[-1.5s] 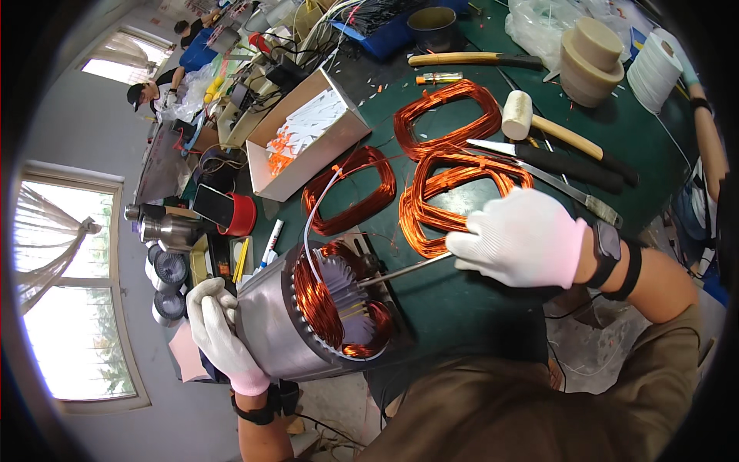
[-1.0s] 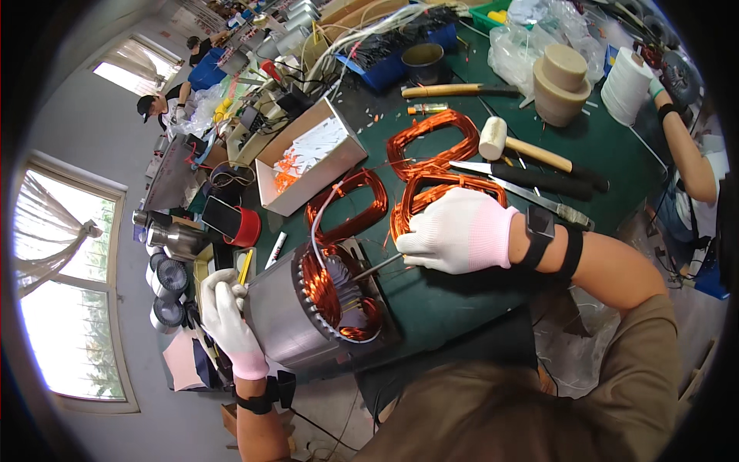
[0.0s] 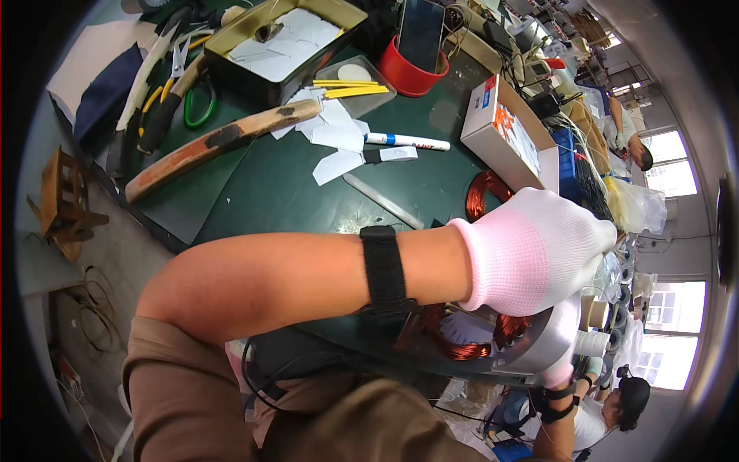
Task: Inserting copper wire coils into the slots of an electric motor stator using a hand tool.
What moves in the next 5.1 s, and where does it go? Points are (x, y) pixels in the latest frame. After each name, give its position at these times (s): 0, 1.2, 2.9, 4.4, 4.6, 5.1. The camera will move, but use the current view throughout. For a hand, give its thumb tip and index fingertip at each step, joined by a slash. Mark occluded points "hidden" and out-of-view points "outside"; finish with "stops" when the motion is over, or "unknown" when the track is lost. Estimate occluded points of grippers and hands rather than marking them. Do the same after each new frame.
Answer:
steel motor stator with copper windings: (508, 323) (511, 303) stops
yellow slot wedge strip: hidden hidden (582, 363) (453, 273) (453, 275) (450, 269)
left hand: (578, 256)/(572, 253) (564, 184)/(564, 172) (566, 355)/(576, 354) (435, 264)/(410, 258) (434, 264)/(410, 256) (432, 257)/(413, 251)
right hand: (533, 333)/(533, 323) (533, 326)/(535, 316) (566, 379)/(573, 361) (527, 337)/(528, 325) (526, 334)/(527, 322) (527, 326)/(529, 314)

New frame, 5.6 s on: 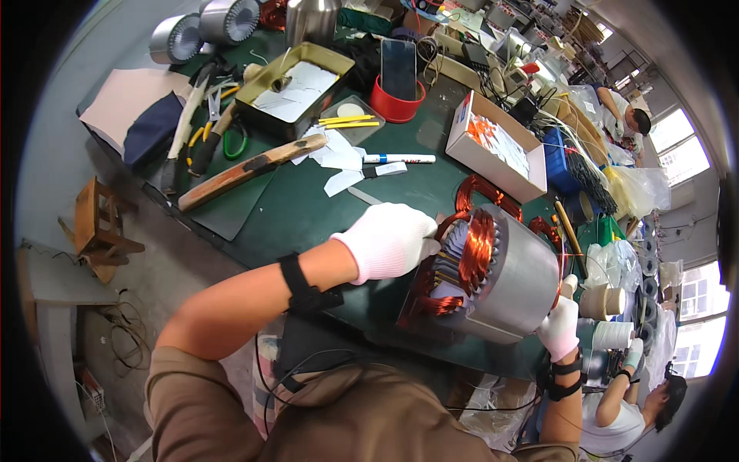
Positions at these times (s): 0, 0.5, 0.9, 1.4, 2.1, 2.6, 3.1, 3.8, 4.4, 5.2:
thin metal rod tool: hidden hidden hidden (500, 285) (503, 283) (511, 287) (530, 294) hidden hidden hidden
flat gray pushing tool: (365, 195) (365, 195) (365, 195) (365, 195) (365, 195) (365, 195) (365, 195) (365, 195) (412, 228) (411, 261)
left hand: (433, 247)/(417, 245) (408, 233)/(394, 233) (389, 227)/(376, 220) (367, 214)/(353, 204) (453, 241)/(446, 220) (434, 236)/(433, 210) (368, 218)/(369, 201) (401, 163)/(393, 162) (388, 210)/(382, 208) (381, 237)/(368, 227)
right hand: (534, 303)/(533, 303) (517, 296)/(532, 306) (521, 296)/(527, 298) (509, 297)/(518, 304) (519, 295)/(523, 297) (527, 306)/(533, 311) (546, 314)/(545, 317) (583, 272)/(579, 253) (568, 266)/(560, 246) (573, 267)/(566, 248)

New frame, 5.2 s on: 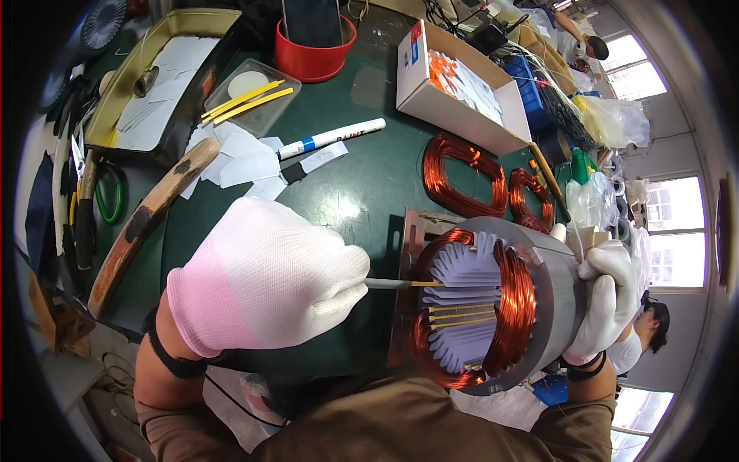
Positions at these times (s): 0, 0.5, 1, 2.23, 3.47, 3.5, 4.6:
steel motor stator with copper windings: (505, 304) (503, 303) (501, 303) (498, 305) (522, 326) (527, 326) (495, 297)
flat gray pushing tool: (387, 283) (391, 281) (391, 283) (385, 278) (368, 220) stops
left hand: (342, 285)/(320, 285) (364, 283)/(323, 285) (374, 282)/(327, 284) (361, 287)/(327, 283) (312, 195)/(312, 166) (308, 190)/(309, 156) (260, 257)/(257, 238)

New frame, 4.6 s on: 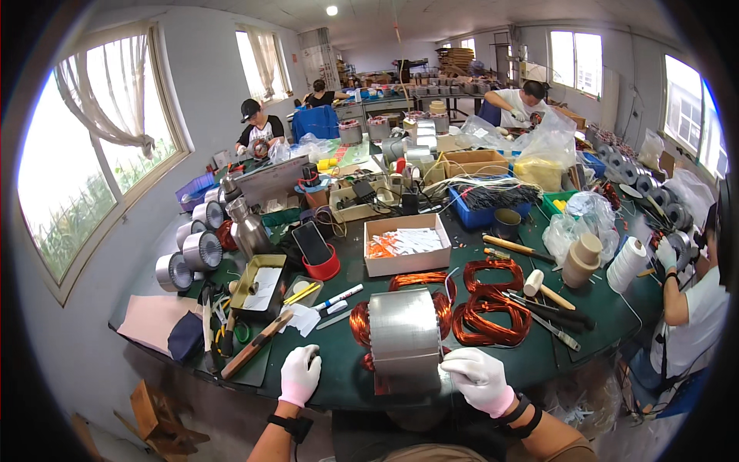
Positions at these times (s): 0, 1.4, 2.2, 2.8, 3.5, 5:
steel motor stator with copper windings: (404, 333) (404, 330) (403, 332) (344, 348) (366, 340) (359, 348)
left hand: (318, 359)/(316, 350) (315, 357)/(312, 348) (313, 357)/(309, 349) (298, 363)/(296, 350) (329, 352)/(312, 327) (326, 376)/(326, 360)
right hand: (450, 372)/(444, 366) (436, 350)/(435, 332) (427, 346)/(429, 321) (475, 369)/(476, 360) (470, 373)/(470, 363) (425, 346)/(424, 334)

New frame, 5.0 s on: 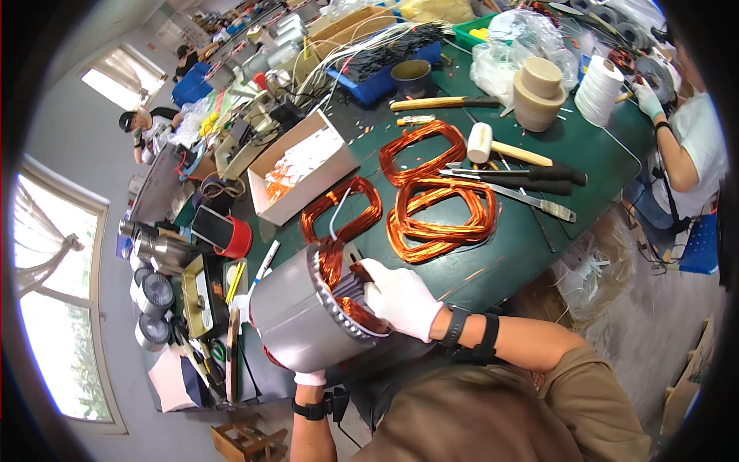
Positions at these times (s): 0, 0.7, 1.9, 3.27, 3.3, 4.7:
steel motor stator with copper windings: (314, 306) (325, 302) (326, 305) (317, 314) (317, 313) (327, 294)
left hand: (310, 340)/(302, 323) (324, 335)/(315, 320) (310, 339)/(290, 326) (309, 354)/(292, 339) (309, 354)/(292, 339) (306, 333)/(294, 320)
right hand: (370, 284)/(364, 267) (375, 284)/(367, 265) (398, 330)/(376, 298) (463, 304)/(461, 288) (465, 299)/(462, 278) (458, 183)/(459, 182)

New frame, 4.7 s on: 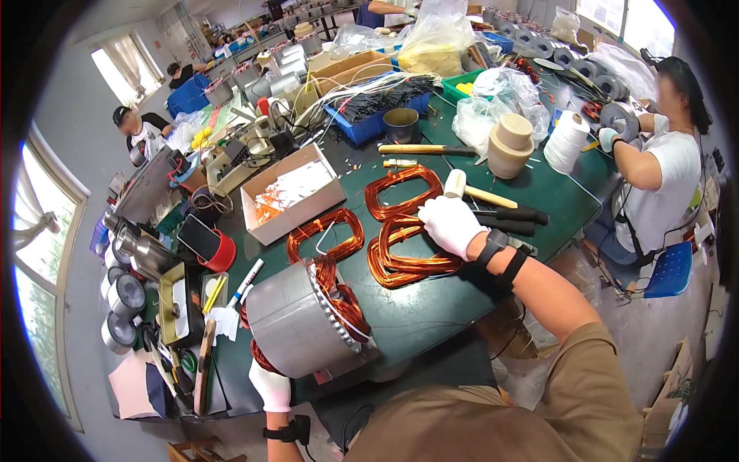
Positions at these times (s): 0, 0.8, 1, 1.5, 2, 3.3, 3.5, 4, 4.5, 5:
large copper wire coil: (420, 244) (432, 245) (450, 234) (417, 229) (426, 235) (405, 216) (403, 217) (420, 210) (391, 211) (337, 263)
left hand: (279, 353)/(268, 340) (273, 351)/(271, 345) (260, 354)/(261, 344) (294, 261)/(270, 185) (368, 206)/(365, 183) (374, 205)/(354, 214) (366, 204)/(353, 198) (369, 168)/(372, 200) (306, 182)/(334, 212) (273, 296)/(315, 300)
right hand: (430, 221)/(431, 221) (434, 222)/(429, 210) (450, 220)/(450, 215) (428, 221)/(421, 196) (437, 229)/(426, 202) (401, 204)/(383, 175) (401, 205)/(384, 175) (406, 178)/(399, 141) (349, 284)/(336, 271) (360, 294)/(358, 298)

